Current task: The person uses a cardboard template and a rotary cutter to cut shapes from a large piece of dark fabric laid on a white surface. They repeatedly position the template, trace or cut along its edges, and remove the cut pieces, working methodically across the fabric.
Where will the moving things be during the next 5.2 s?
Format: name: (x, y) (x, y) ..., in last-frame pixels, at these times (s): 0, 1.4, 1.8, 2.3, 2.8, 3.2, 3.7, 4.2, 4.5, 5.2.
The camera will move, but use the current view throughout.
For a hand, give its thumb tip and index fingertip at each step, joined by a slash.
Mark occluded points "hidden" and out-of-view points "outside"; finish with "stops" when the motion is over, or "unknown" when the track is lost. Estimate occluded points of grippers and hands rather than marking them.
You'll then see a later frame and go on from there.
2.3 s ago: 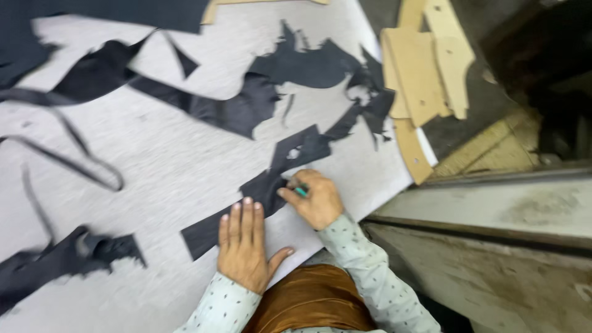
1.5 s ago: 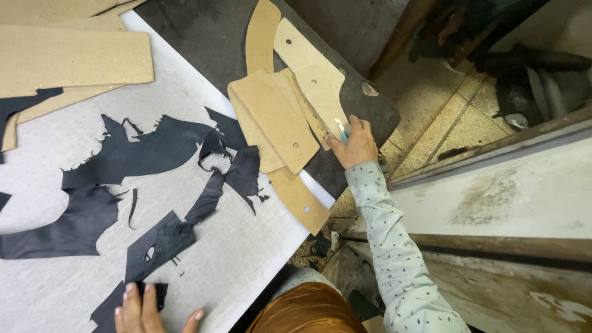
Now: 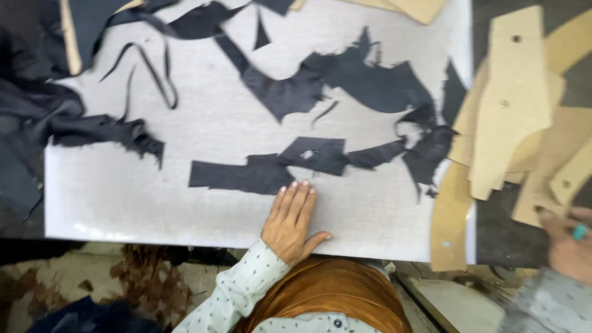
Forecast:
teal-handled cutting knife: (579, 232) (583, 258) (363, 216) (281, 210) (289, 217) (304, 217) (288, 209) (273, 201) (372, 207) (305, 179)
plain rectangular cardboard template: (572, 174) (573, 233) (330, 186) (238, 177) (244, 177) (247, 178) (262, 179) (263, 180) (263, 181) (250, 183)
rectangular cardboard template with handwriting: (546, 176) (366, 206) stops
left hand: (330, 235)/(311, 190) (228, 211)/(207, 169) (196, 205)/(190, 193) (211, 189)/(208, 171) (213, 187)/(212, 170) (211, 191)/(210, 171) (241, 179)/(266, 174) (232, 186)/(271, 182) (235, 183)/(273, 181) (268, 199)/(291, 179)
right hand: (534, 214)/(560, 221) (557, 244)/outside (360, 214)/(358, 193) (281, 203)/(278, 181) (289, 215)/(289, 189) (297, 215)/(307, 193) (233, 197)/(223, 187) (237, 198)/(229, 192) (353, 212)/(341, 196) (299, 197)/(305, 183)

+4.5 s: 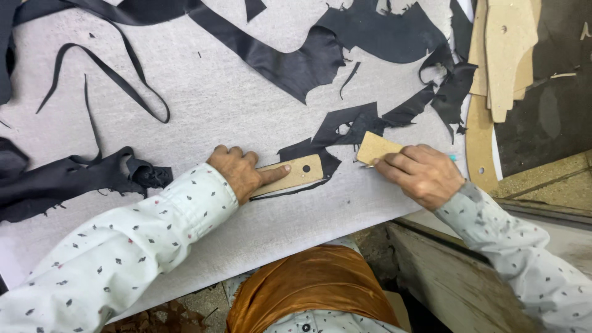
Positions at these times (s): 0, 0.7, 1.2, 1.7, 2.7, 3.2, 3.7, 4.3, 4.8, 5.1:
teal-handled cutting knife: (412, 162) (326, 157) (320, 170) (369, 157) (359, 203) (367, 196) (374, 190) (399, 199) (458, 172) (507, 112)
plain rectangular cardboard template: (282, 175) (267, 181) (271, 179) (267, 182) (216, 145) (208, 149) stops
rectangular cardboard template with handwriting: (388, 151) (388, 151) (388, 151) (388, 151) (388, 151) (388, 151) (388, 151) (428, 169) (425, 173) (486, 121)
ragged dark fabric scrap with a hole: (345, 128) (345, 128) (345, 128) (345, 128) (345, 128) (345, 128) (345, 128) (345, 128) (325, 151) (301, 230)
rectangular dark fabric piece: hidden hidden hidden hidden (298, 166) (115, 304) outside hidden hidden hidden
thin dark fabric trimming: (289, 191) (289, 191) (289, 191) (289, 191) (289, 191) (289, 191) (289, 191) (289, 191) (314, 206) hidden
left hand: (248, 188)/(288, 171) (288, 191)/(306, 163) (315, 223)/(299, 177) (327, 246)/(297, 184) (289, 183)/(263, 155) (110, 303)/(135, 292) (10, 291)/outside (259, 182)/(241, 153) (297, 169)/(306, 162) (282, 254)/(283, 246)
right hand: (390, 174)/(375, 162) (327, 178)/(329, 162) (328, 179)/(323, 166) (322, 161)/(310, 151) (343, 198)/(351, 181) unknown

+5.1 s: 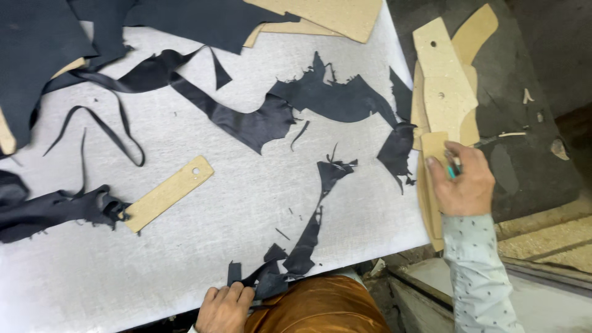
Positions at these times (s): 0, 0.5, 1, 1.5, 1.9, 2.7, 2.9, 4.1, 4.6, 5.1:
teal-handled cutting knife: (450, 167) (299, 105) (355, 115) (394, 157) (335, 175) (419, 225) (453, 223) (208, 174) (278, 163) (356, 194)
plain rectangular cardboard template: (168, 194) (168, 194) (168, 194) (168, 194) (168, 194) (168, 194) (168, 194) (179, 184) (223, 173) (285, 200)
long irregular dark fabric scrap: (265, 123) (266, 119) (270, 120) (204, 207) (196, 215) (185, 225) (185, 227) (182, 223) (193, 217) (188, 210)
left hand: (244, 298)/(247, 290) (234, 280)/(224, 262) (255, 142)/(242, 108) (147, 195)/(153, 182) (169, 215)/(170, 194) (345, 240)/(327, 173) (328, 244)/(310, 183) (203, 239)/(189, 210) (198, 261)/(177, 221) (182, 237)/(177, 232)
right hand: (430, 159)/(447, 146) (291, 109)/(308, 84) (350, 112)/(355, 107) (365, 179)/(360, 163) (317, 192)/(322, 175) (408, 211)/(428, 196) (443, 218)/(474, 206) (195, 180)/(214, 159) (257, 162)/(266, 150) (332, 189)/(339, 179)

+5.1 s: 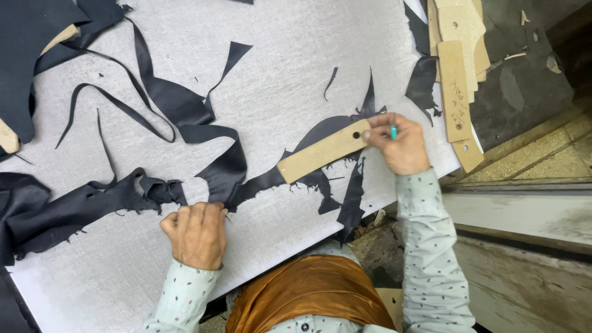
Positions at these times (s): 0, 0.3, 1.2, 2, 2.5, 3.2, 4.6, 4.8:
teal-handled cutting knife: (390, 132) (372, 129) (403, 114) (373, 161) (375, 167) (373, 169) hidden (347, 159)
plain rectangular cardboard template: (324, 151) (313, 152) (313, 148) (312, 153) (314, 156) (319, 153) (333, 147) (335, 147)
ragged dark fabric scrap with a hole: (351, 211) (351, 211) (371, 191) (400, 184) stops
long irregular dark fabric scrap: (227, 180) (235, 171) (250, 131) stops
left hand: (223, 210)/(218, 206) (277, 199)/(270, 181) (328, 199)/(311, 164) (283, 188)/(281, 172) (285, 187)/(280, 172) (289, 184)/(283, 170) (311, 168)/(336, 143) (315, 172)/(343, 140)
right hand: (366, 133)/(370, 122) (349, 132)/(354, 124) (391, 111)/(399, 112) (365, 154)/(360, 138) (368, 162)/(362, 141) (368, 164)/(364, 141) (318, 182)/(306, 177) (309, 187)/(296, 180)

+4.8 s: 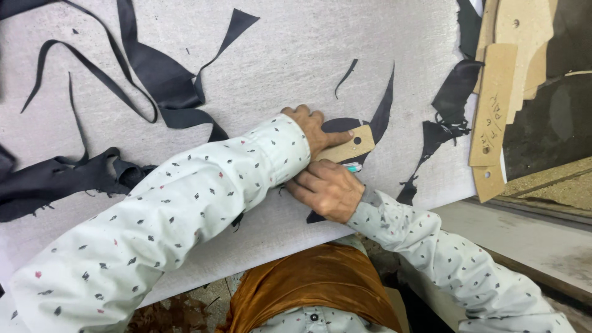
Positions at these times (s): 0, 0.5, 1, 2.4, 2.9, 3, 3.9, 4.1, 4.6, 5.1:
teal-handled cutting knife: (350, 168) (455, 125) (369, 124) (461, 108) (292, 187) (295, 189) (327, 208) (339, 229) (359, 201) (358, 165)
plain rectangular cardboard template: (340, 148) (332, 151) (331, 151) (321, 157) (335, 149) (337, 149) (333, 150) (332, 150) (332, 151) (343, 147)
left hand: (313, 173)/(350, 142) (302, 168)/(348, 141) (311, 161)/(348, 140) (366, 228)/(324, 168) (321, 145)/(349, 134) (322, 155)/(352, 142) (315, 151)/(346, 144) (316, 153)/(345, 144) (304, 164)/(347, 146) (296, 188)/(348, 142)
right hand: (302, 190)/(289, 182) (418, 135)/(408, 128) (377, 142)/(377, 125) (434, 114)/(423, 108) (297, 200)/(300, 185) (286, 188)/(286, 177) (311, 206)/(327, 197) (324, 213)/(332, 214) (352, 206)/(359, 187) (307, 190)/(297, 182)

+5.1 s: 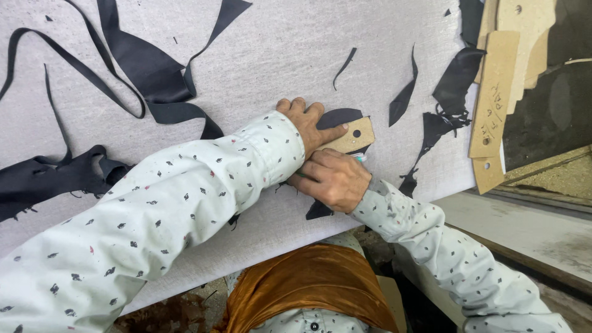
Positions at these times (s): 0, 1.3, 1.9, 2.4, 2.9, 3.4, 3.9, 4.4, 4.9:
teal-handled cutting knife: (356, 158) (360, 137) (378, 211) (293, 207) (302, 238) (336, 222) (316, 226) (244, 220) (236, 139)
plain rectangular cardboard template: (339, 140) (336, 181) (327, 182) stops
long irregular dark fabric scrap: (210, 130) (210, 130) (210, 130) (210, 130) (210, 130) (219, 170) (197, 207) (140, 252) (120, 243)
rectangular dark fabric piece: hidden (301, 150) (343, 219) (51, 298) hidden hidden hidden hidden hidden
left hand: (292, 183)/(345, 134) (344, 236)/(338, 183) (348, 237)/(325, 190) (37, 298)/(35, 269) (87, 270)/(62, 263) (216, 164)/(198, 159) (200, 232)/(182, 221) (133, 273)/(132, 275) (114, 260)/(91, 242)
right hand: (304, 184)/(293, 177) (348, 137)/(358, 130) (354, 210)/(344, 193) (274, 212)/(274, 201) (292, 233)/(288, 212) (325, 213)/(326, 189) (299, 225)/(289, 205) (225, 215)/(214, 195) (212, 135)/(226, 136)

